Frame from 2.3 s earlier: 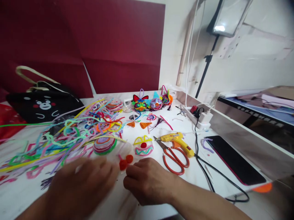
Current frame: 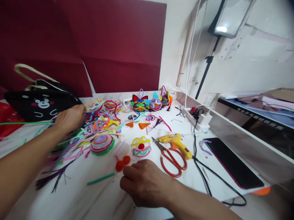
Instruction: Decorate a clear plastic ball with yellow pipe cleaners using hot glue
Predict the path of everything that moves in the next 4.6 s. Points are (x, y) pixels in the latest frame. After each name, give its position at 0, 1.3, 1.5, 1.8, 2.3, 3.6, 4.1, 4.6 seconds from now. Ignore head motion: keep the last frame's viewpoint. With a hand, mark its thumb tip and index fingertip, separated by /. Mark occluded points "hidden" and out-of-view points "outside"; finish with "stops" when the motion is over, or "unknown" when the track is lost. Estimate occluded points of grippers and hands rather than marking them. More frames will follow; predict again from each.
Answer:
light green pipe cleaner: hidden (120, 151) (120, 155) (121, 157) (114, 161) (112, 156) (115, 158) (117, 158)
left hand: (87, 110)/(85, 112) (107, 155)/(116, 152) (107, 159)/(114, 156) (108, 158)/(114, 156) (99, 160)/(109, 160) (93, 158)/(100, 155) (105, 164)/(110, 165) (107, 159)/(111, 158)
right hand: (126, 187)/(127, 189) (135, 154)/(128, 150) (133, 157)/(126, 155) (134, 158)/(129, 158) (126, 166)/(121, 164) (124, 166)/(123, 164) (132, 159)/(126, 157) (131, 159)/(127, 160)

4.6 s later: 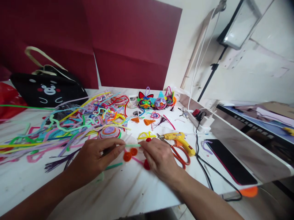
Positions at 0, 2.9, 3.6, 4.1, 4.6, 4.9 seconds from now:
light green pipe cleaner: (130, 146) (130, 137) (128, 130) (128, 139) (129, 140) (132, 137)
left hand: (122, 146)/(123, 146) (117, 138)/(120, 138) (116, 135)/(119, 130) (120, 144)/(126, 140) (122, 143)/(124, 144) (124, 141)/(125, 142)
right hand: (144, 148)/(138, 149) (163, 177)/(154, 156) (146, 143)/(147, 146) (137, 143)/(133, 146) (137, 143)/(133, 146) (136, 136)/(138, 138)

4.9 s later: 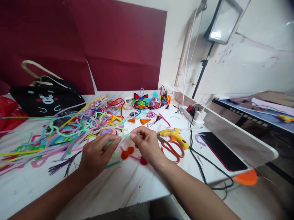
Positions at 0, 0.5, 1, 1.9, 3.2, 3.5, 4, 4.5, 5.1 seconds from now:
light green pipe cleaner: (125, 136) (127, 129) (132, 130) (129, 133) (131, 138) (131, 137) (130, 134) (130, 133) (131, 138)
left hand: (119, 140)/(120, 141) (122, 130)/(123, 131) (128, 129)/(129, 133) (124, 133)/(127, 135) (127, 137)/(128, 142) (126, 136)/(128, 139) (125, 133)/(126, 136) (126, 134)/(127, 137) (128, 138)/(129, 140)
right hand: (130, 135)/(131, 137) (131, 133)/(134, 134) (137, 133)/(137, 136) (132, 135)/(133, 137) (135, 142)/(131, 143) (133, 141)/(132, 141) (129, 137)/(132, 135) (128, 136)/(131, 134) (135, 140)/(132, 142)

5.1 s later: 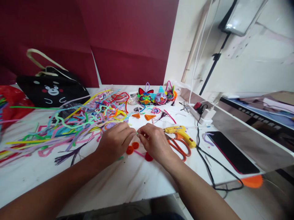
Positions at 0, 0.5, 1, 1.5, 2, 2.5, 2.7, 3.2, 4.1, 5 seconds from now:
right hand: (140, 135)/(137, 137) (136, 131)/(139, 132) (135, 132)/(138, 130) (139, 134)/(138, 136) (136, 127)/(140, 129) (136, 131)/(137, 130) (137, 134)/(137, 135) (136, 130)/(138, 131) (137, 135)/(138, 136) (136, 132)/(136, 134)

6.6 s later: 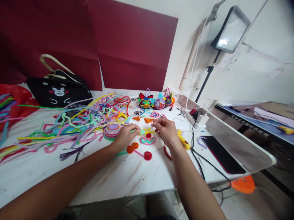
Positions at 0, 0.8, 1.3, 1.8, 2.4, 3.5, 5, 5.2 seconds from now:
light green pipe cleaner: (142, 131) (142, 131) (142, 131) (142, 131) (140, 129) (138, 133) (137, 126) (139, 126)
left hand: (141, 130)/(141, 132) (141, 129)/(141, 132) (140, 128)/(141, 131) (139, 129)/(140, 133) (136, 128)/(137, 131) stops
right hand: (152, 122)/(153, 123) (152, 123)/(152, 124) (148, 127)/(146, 126) (145, 131)/(144, 134) (141, 127)/(141, 129) (140, 132)/(140, 134) (144, 127)/(147, 128) (146, 126)/(148, 127)

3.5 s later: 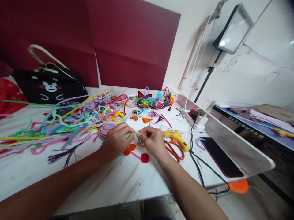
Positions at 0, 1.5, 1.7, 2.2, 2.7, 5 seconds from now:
light green pipe cleaner: (136, 134) (135, 127) (137, 126) (140, 127) (138, 127) (124, 109)
left hand: (133, 132)/(134, 136) (133, 128)/(135, 131) (134, 130)/(139, 130) (134, 133)/(139, 133) (133, 128)/(135, 127) (123, 107)/(121, 109)
right hand: (137, 133)/(137, 136) (143, 128)/(145, 129) (144, 127)/(147, 128) (148, 124)/(150, 125) (140, 128)/(141, 129) unknown

